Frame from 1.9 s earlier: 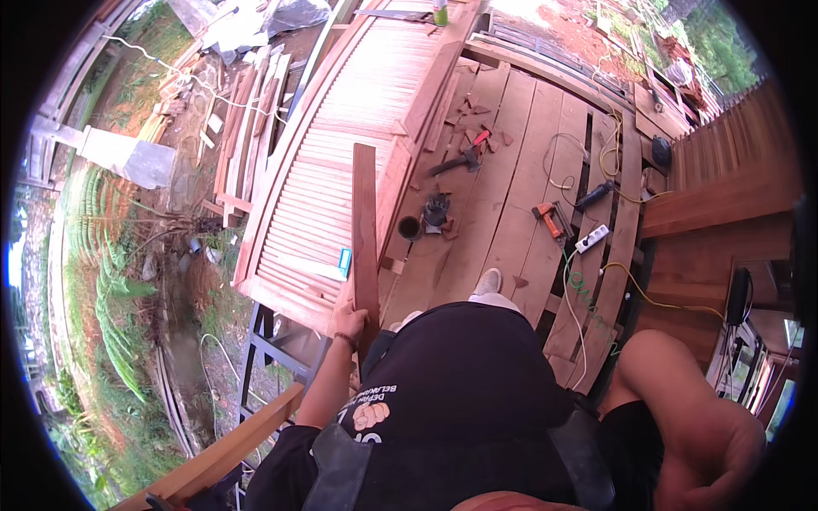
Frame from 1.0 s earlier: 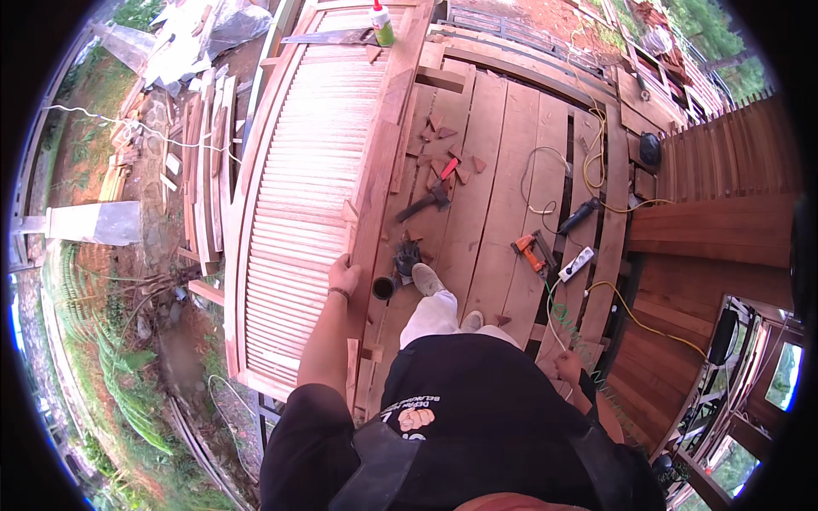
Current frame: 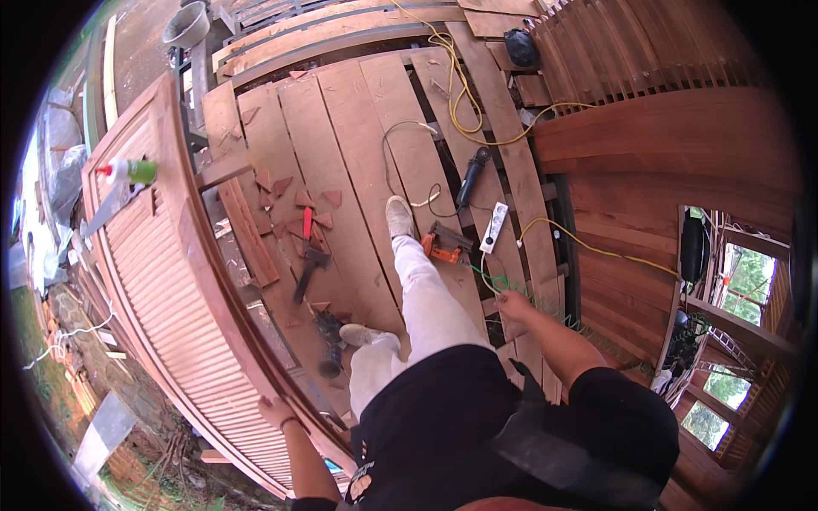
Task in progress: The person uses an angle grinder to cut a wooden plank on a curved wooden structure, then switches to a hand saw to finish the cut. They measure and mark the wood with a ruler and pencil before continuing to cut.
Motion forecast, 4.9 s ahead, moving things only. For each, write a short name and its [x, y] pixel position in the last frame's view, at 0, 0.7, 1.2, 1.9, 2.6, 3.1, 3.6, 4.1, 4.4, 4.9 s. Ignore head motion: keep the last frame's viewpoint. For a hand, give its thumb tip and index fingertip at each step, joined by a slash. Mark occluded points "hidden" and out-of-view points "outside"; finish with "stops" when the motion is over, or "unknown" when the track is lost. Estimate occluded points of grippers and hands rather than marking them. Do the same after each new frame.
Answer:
reddish wooden plank: [266, 383] [242, 338] [242, 338] [242, 338] [242, 338] [250, 353] stops
dark corded angle grinder: [472, 176] [470, 175] [416, 181] [210, 186] [196, 207] [184, 227] [195, 210] [198, 207] [200, 205] [198, 200]
left hand: [272, 397]/[265, 396] [384, 377]/[375, 379] [409, 283]/[405, 281] [234, 162]/[247, 157] [238, 163]/[254, 174] [237, 304]/[230, 332] [243, 301]/[229, 322] stops
right hand: [492, 304]/[497, 302] [461, 192]/[474, 197] [445, 220]/[450, 204] [218, 142]/[234, 177] [175, 188]/[202, 201] [197, 230]/[195, 220] [208, 217]/[201, 211] unknown

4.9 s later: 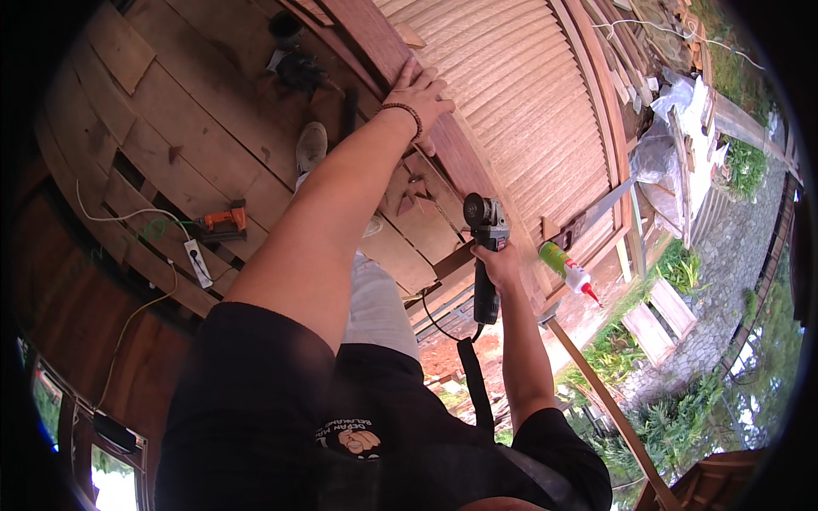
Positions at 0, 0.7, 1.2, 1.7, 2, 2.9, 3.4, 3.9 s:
reddish wooden plank: [408, 84] [408, 84] [408, 83] [411, 83] [410, 84] [409, 78] [392, 90] [420, 35]
dark corded angle grinder: [487, 255] [492, 245] [497, 227] [495, 231] [494, 237] [490, 288] [450, 365] [442, 346]
left hand: [428, 153]/[448, 107] [429, 153]/[448, 109] [428, 153]/[448, 110] [428, 152]/[448, 108] [428, 153]/[449, 108] [435, 140]/[446, 87] [404, 64]/[342, 71] [419, 73]/[395, 22]
right hand: [474, 248]/[483, 244] [478, 236]/[489, 234] [482, 216]/[492, 216] [481, 221]/[492, 220] [480, 228]/[491, 226] [479, 280]/[488, 275] [445, 358]/[450, 355] [442, 332]/[446, 330]

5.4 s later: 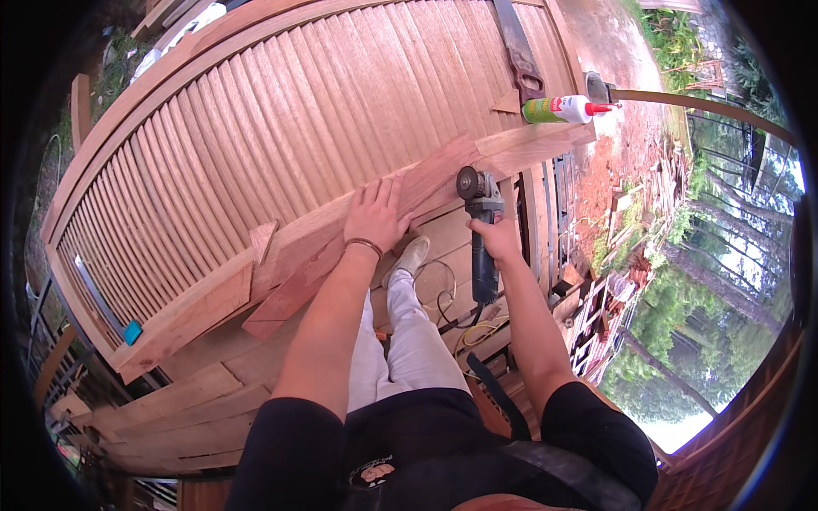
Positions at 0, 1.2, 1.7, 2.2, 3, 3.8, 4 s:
reddish wooden plank: [366, 234] [367, 236] [369, 235] [372, 234] [367, 238] [352, 219] [343, 205]
dark corded angle grinder: [483, 234] [486, 227] [489, 213] [495, 195] [491, 221] [489, 299] [491, 317]
left hand: [408, 215]/[397, 172] [411, 220]/[401, 176] [413, 220]/[402, 177] [416, 220]/[406, 177] [417, 218]/[406, 175] [389, 207]/[378, 165] [379, 197]/[369, 155]
right hand: [469, 223]/[478, 220] [471, 216]/[479, 216] [474, 201]/[481, 200] [482, 184]/[489, 186] [478, 211]/[485, 213] [511, 285]/[484, 285] [509, 309]/[488, 308]

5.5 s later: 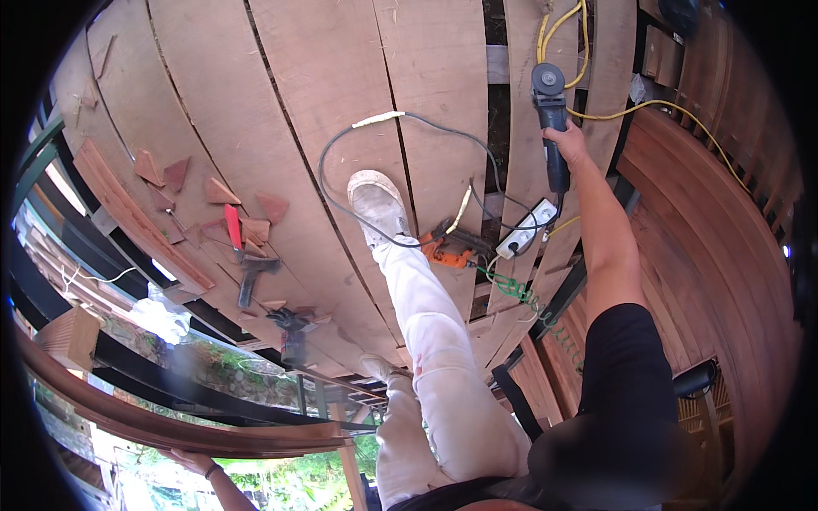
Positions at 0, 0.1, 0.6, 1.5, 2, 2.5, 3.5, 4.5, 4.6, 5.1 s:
reddish wooden plank: [192, 451] [195, 451] [199, 449] [202, 417] [200, 415] [198, 418] [166, 405] stops
dark corded angle grinder: [553, 125] [549, 123] [542, 126] hidden hidden [529, 174] stops
hand saw with brown handle: hidden hidden hidden hidden hidden hidden outside outside outside [163, 502]
left hand: [167, 449]/[157, 446] [166, 452]/[157, 449] [174, 445]/[160, 445] [192, 399]/[166, 404] [192, 407]/[164, 401] [192, 405]/[162, 406] [130, 388]/[116, 392] [129, 393]/[124, 391] stops
right hand: [542, 132]/[546, 125] [538, 129]/[541, 124] [536, 135]/[553, 129] [68, 387]/[60, 378] unknown

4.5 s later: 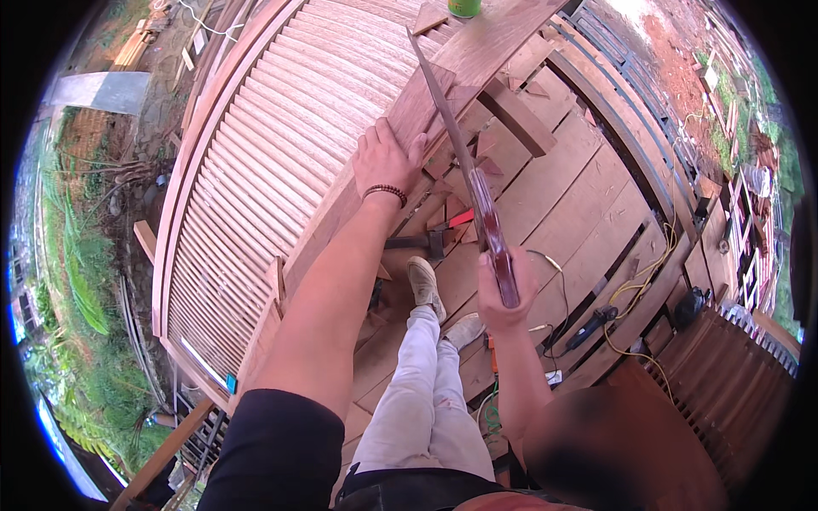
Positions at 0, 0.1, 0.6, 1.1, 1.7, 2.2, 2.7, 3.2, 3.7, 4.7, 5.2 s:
hand saw with brown handle: [467, 164] [483, 207] [464, 163] [453, 95] [460, 166] [467, 175] [444, 113] [438, 71] [442, 116] [462, 152] [434, 79]
right hand: [483, 267]/[493, 264] [494, 303]/[502, 302] [481, 264]/[488, 269] [469, 180]/[475, 184] [485, 271]/[489, 271] [490, 278]/[496, 279] [474, 222]/[480, 223] [462, 173]/[469, 176] [469, 226]/[475, 226] [490, 272]/[493, 266] [467, 182]/[470, 178]

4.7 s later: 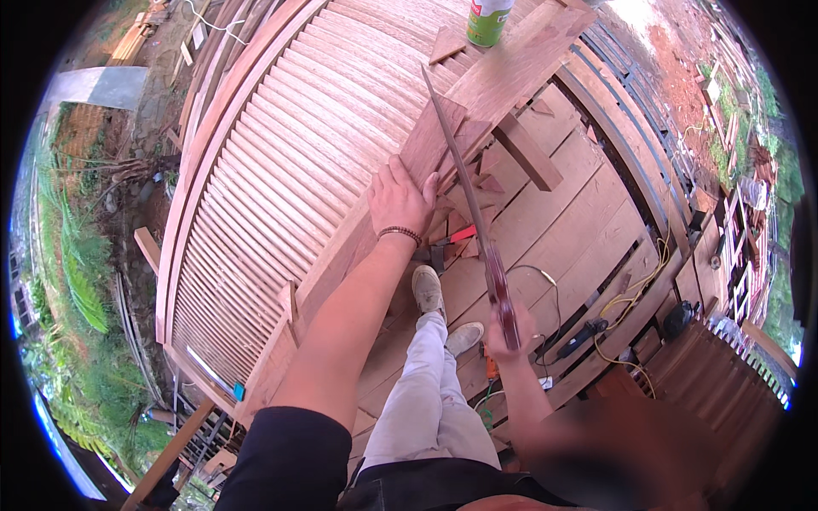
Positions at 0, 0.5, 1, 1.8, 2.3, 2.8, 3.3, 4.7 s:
reddish wooden plank: [386, 216] [387, 214] [385, 217] [385, 214] [377, 215] [381, 218] [386, 215] [354, 214]
hand saw with brown handle: [477, 211] [454, 138] [454, 143] [453, 139] [466, 203] [478, 220] [456, 160] [464, 237]
left hand: [433, 176]/[391, 156] [436, 166]/[394, 147] [431, 175]/[387, 157] [431, 171]/[388, 155] [425, 172]/[380, 157] [426, 166]/[382, 152] [432, 167]/[389, 153] [402, 167]/[357, 133]
right hand: [491, 308]/[495, 303] [475, 224]/[478, 221] [474, 242]/[477, 236] [476, 229]/[477, 226] [491, 309]/[494, 303] [497, 313]/[501, 311] [480, 251]/[484, 246] [463, 331]/[473, 329]

